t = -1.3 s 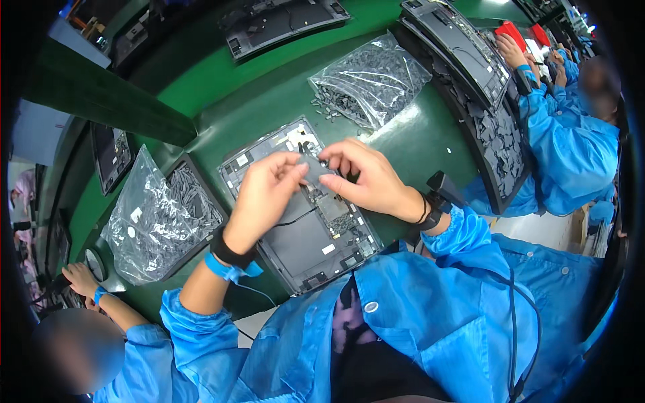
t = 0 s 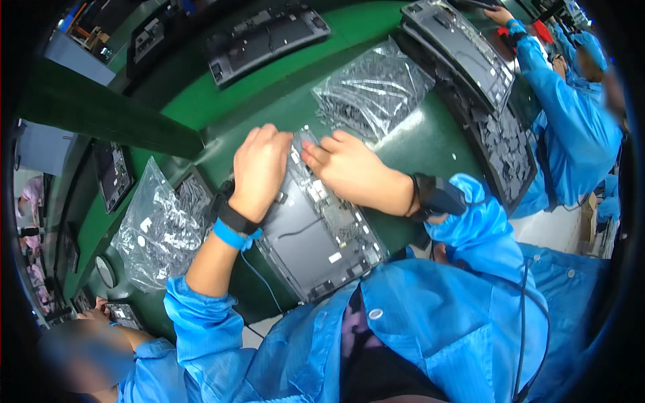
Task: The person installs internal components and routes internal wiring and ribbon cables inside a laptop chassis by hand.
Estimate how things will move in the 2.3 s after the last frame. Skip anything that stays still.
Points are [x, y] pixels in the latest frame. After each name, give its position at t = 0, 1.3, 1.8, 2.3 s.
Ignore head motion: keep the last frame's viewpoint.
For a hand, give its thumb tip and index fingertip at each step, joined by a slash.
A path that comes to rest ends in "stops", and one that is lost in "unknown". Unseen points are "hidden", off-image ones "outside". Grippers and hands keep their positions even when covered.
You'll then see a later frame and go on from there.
open gray laptop chassis: [308, 219] [285, 179] [255, 101] [212, 50]
open gray laptop chassis: [267, 43] [247, 48] outside [285, 6]
small dark wired component: [301, 147] [254, 137] hidden hidden
left hand: [286, 146]/[289, 140] [258, 242]/[235, 204] [234, 136]/[225, 114] [217, 79]/[209, 75]
right hand: [322, 170]/[311, 158] [283, 42]/[301, 37] outside [381, 18]/[376, 8]

